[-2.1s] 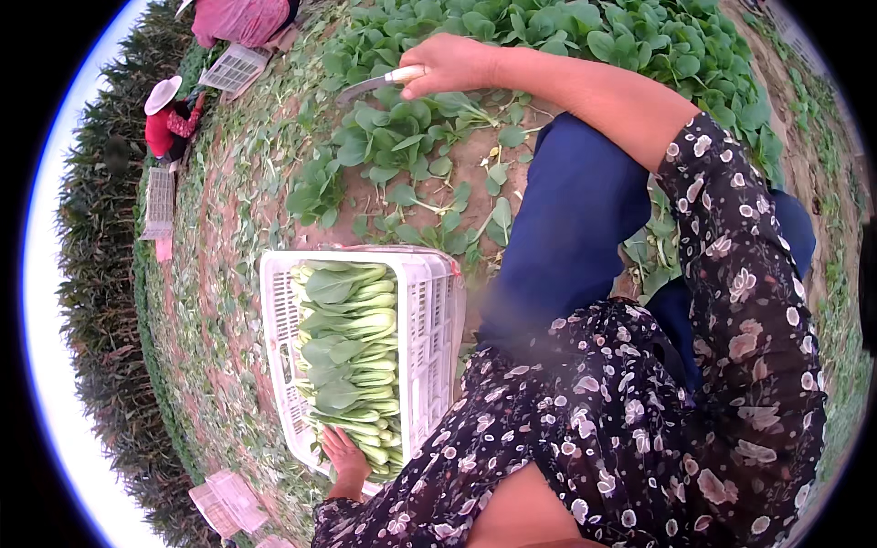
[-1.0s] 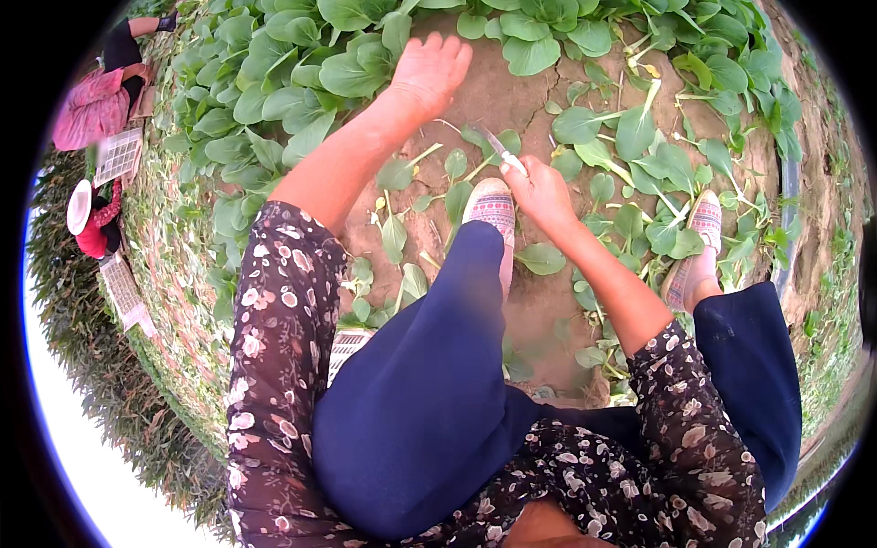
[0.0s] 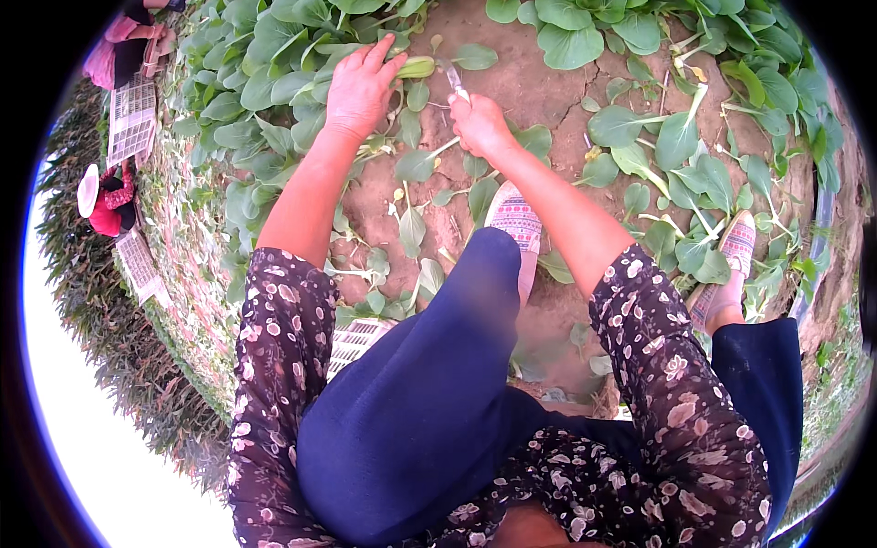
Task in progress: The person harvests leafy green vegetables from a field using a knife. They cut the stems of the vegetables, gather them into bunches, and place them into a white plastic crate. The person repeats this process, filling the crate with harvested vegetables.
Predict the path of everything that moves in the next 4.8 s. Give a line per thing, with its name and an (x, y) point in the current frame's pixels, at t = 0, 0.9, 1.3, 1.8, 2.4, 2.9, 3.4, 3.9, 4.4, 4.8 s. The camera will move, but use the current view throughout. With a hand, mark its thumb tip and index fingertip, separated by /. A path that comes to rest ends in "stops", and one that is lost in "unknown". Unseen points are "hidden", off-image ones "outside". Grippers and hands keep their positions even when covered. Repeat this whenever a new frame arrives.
curved harvesting knife: (458, 86) (499, 87) (610, 87) (723, 130) (617, 69) (619, 58) (629, 59) (639, 60) (602, 60) (658, 59)
bunch of bok choy: (391, 67) (396, 64) (541, 149) (627, 143) outside (550, 8) (537, 12) (534, 17) (537, 4) (511, 81)
left hand: (391, 82)/(403, 54) (410, 72)/(403, 59) (521, 85)/(521, 113) (637, 167)/(634, 143) (558, 10)/(585, 7) (556, 17)/(569, 8) (560, 24)/(564, 5) (544, 25)/(548, 8) (547, 17)/outside (532, 84)/(527, 64)
right hand: (450, 99)/(450, 120) (485, 110)/(494, 121) (592, 107)/(584, 121) (713, 146)/(688, 147) (613, 79)/(613, 92) (607, 54)/(605, 72) (619, 45)/(624, 61) (626, 58)/(631, 68) (592, 65)/(599, 84) (623, 91)/(629, 79)

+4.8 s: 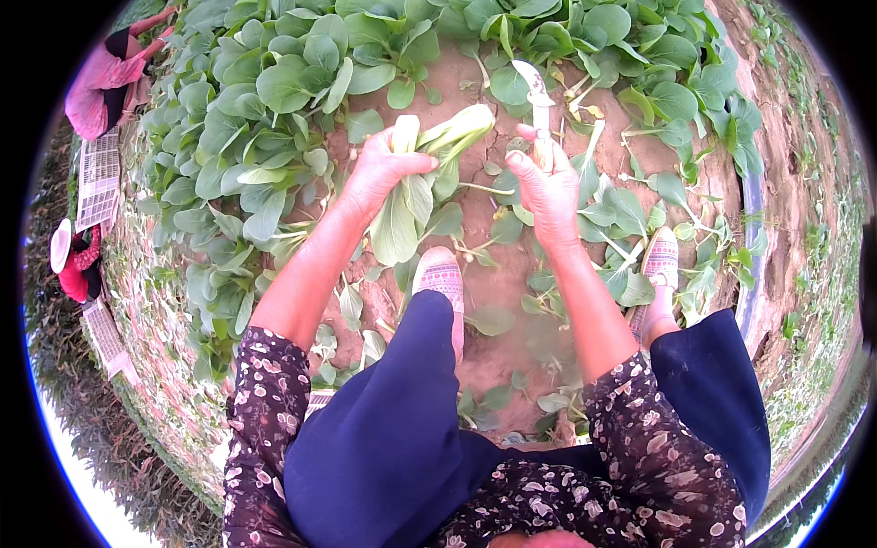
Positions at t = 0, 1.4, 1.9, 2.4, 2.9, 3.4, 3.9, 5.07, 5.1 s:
curved harvesting knife: (541, 114) (559, 113) (551, 99) (557, 99) (547, 103) (560, 185) (639, 190) (597, 136) (593, 132)
bunch of bok choy: (408, 167) (470, 83) (462, 59) (464, 62) (469, 63) (430, 120) (402, 128) (450, 200) (436, 193)
left hand: (433, 163)/(429, 144) (481, 91)/(490, 84) (471, 79)/(474, 67) (465, 75)/(482, 52) (476, 75)/(479, 61) (454, 119)/(443, 92) (421, 120)/(411, 92) (474, 209)/(472, 174) (463, 196)/(461, 164)
right hand: (510, 153)/(519, 139) (548, 114)/(550, 125) (537, 98)/(537, 115) (544, 101)/(544, 118) (536, 104)/(541, 118) (546, 219)/(574, 187) (624, 212)/(631, 207) (558, 181)/(557, 178) (556, 176)/(558, 176)

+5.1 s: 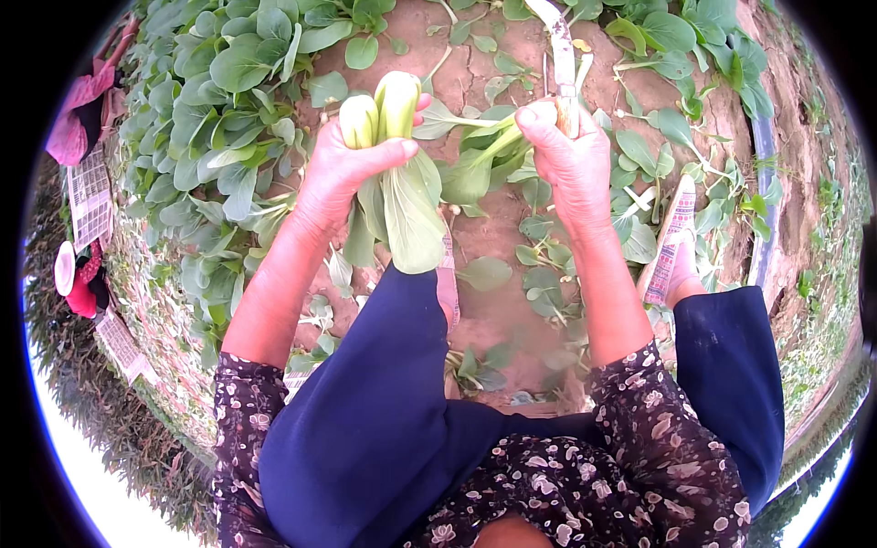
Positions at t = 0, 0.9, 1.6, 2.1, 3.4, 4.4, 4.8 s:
curved harvesting knife: (563, 58) (372, 99) (500, 53) (416, 45) (409, 29) (437, 63) (402, 33)
bunch of bok choy: (388, 148) (361, 191) (380, 131) (299, 68) (328, 100) (349, 87) (297, 63)
left hand: (416, 146)/(416, 113) (367, 165)/(414, 143) (389, 144)/(396, 122) (312, 72)/(318, 63) (343, 103)/(351, 82) (382, 90)/(385, 67) (309, 70)/(315, 53)
right hand: (523, 111)/(530, 113) (377, 133)/(399, 145) (495, 72)/(515, 86) (410, 55)/(428, 69) (405, 43)/(404, 55) (429, 76)/(441, 89) (397, 35)/(402, 56)

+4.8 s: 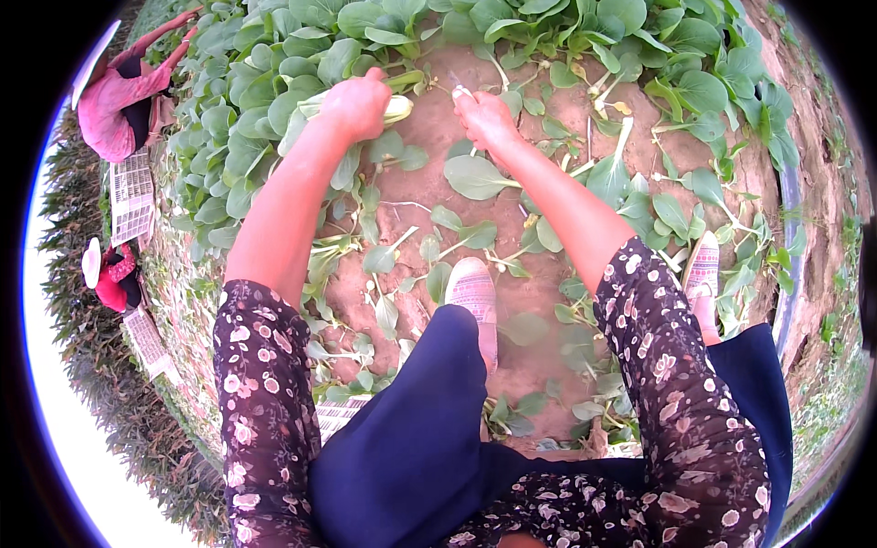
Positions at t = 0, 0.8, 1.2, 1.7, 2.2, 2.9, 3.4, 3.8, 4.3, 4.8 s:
curved harvesting knife: (458, 90) (445, 87) (445, 92) (480, 85) (374, 95) (203, 433) (220, 419) (224, 409) (218, 407) (204, 399)
bunch of bok choy: (356, 110) (346, 104) (347, 106) (385, 145) (311, 326) (290, 454) (326, 502) (337, 544) (326, 474) (316, 452)
left hand: (368, 118)/(374, 102) (367, 113)/(363, 96) (369, 116)/(365, 98) (391, 171)/(389, 137) (316, 334)/(285, 277) (293, 469)/(262, 450) (335, 505)/(304, 507) (342, 539)/(323, 547) (334, 471)/(324, 470) (321, 454)/(314, 443)
right hand: (454, 93)/(457, 113) (439, 94)/(448, 111) (437, 101)/(447, 119) (461, 111)/(469, 118) (401, 189)/(413, 155) (227, 441)/(246, 442) (252, 423)/(256, 420) (258, 415)/(260, 408) (254, 416)/(259, 403) (237, 406)/(244, 398)

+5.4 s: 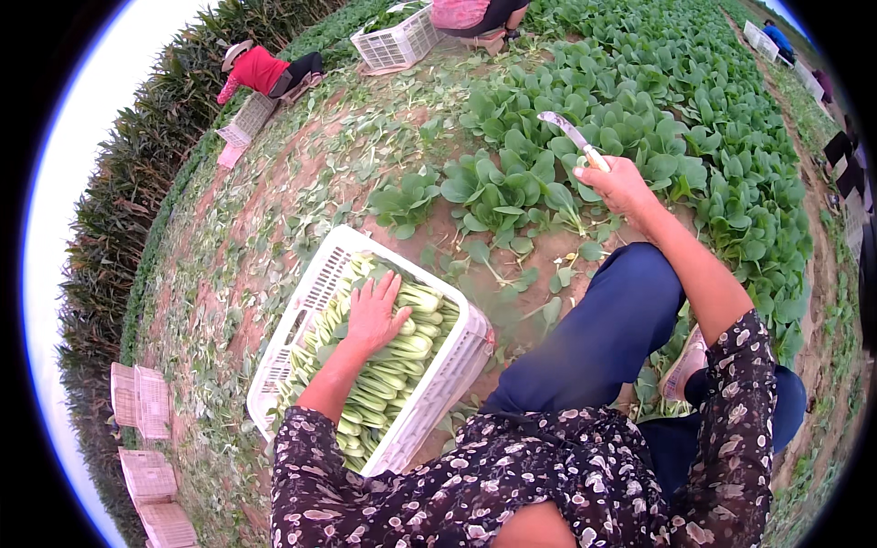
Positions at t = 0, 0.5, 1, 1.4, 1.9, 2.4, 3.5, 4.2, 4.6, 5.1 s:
curved harvesting knife: (580, 141) (625, 168) (622, 200) (578, 199) (602, 237) (599, 245) (595, 251) (601, 245) (584, 222) (582, 231)
bunch of bok choy: (562, 205) (562, 205) (562, 205) (562, 205) (562, 205) (562, 205) (559, 238) stops
left hand: (406, 309)/(397, 280) (446, 375)/(449, 363) (444, 461)/(442, 470) (451, 442)/(449, 454) (507, 441)/(508, 451) (517, 344)/(515, 352) (562, 246)/(554, 246) (562, 237)/(560, 231) (564, 247)/(561, 238) (558, 239)/(556, 241)
right hand: (576, 171)/(592, 177) (616, 186)/(624, 202) (622, 220)/(628, 226) (582, 210)/(588, 216) (606, 241)/(615, 251) (597, 246)/(604, 261) (595, 256)/(602, 265) (594, 254)/(598, 263) (575, 229)/(578, 235) (572, 227)/(569, 235)

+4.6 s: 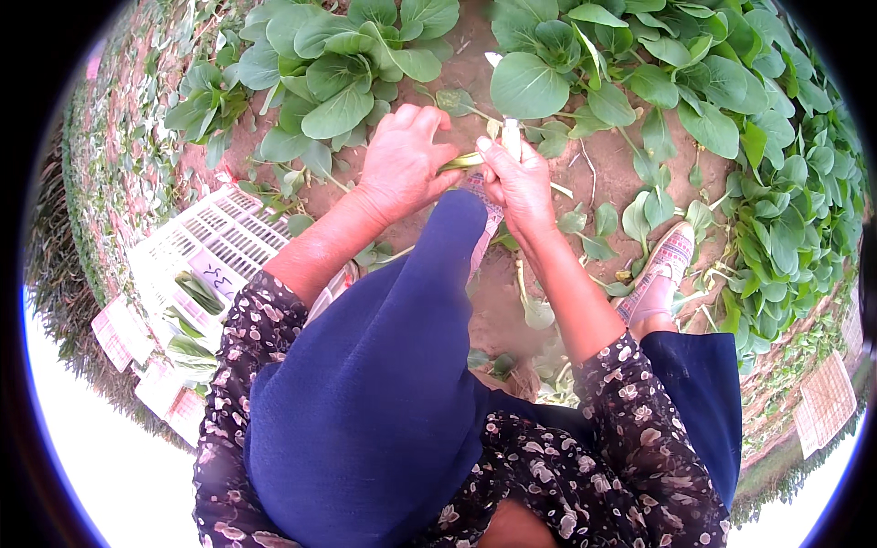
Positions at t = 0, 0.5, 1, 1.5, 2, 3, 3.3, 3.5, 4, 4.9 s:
curved harvesting knife: (510, 126) (510, 124) (478, 88) (414, 78) (411, 75) (403, 66) (402, 71) (404, 71) (400, 80) (405, 94)
bunch of bok choy: (455, 162) (464, 129) (380, 16) (343, 27) (338, 58) (339, 62) (338, 61) (341, 57) (328, 70) (321, 77)
left hand: (455, 173)/(452, 152) (456, 132)/(454, 130) (398, 33)/(396, 19) (377, 38)/(355, 27) (361, 68)/(349, 55) (363, 71)/(349, 56) (362, 73)/(343, 60) (374, 78)/(339, 42) (345, 92)/(325, 60) (334, 90)/(321, 75)
right hand: (482, 142)/(489, 151) (489, 115)/(482, 123) (453, 111)/(466, 122) (413, 87)/(426, 105) (411, 74)/(406, 99) (401, 73)/(407, 102) (396, 78)/(405, 114) (403, 72)/(414, 103) (398, 87)/(409, 114) (397, 107)/(416, 130)

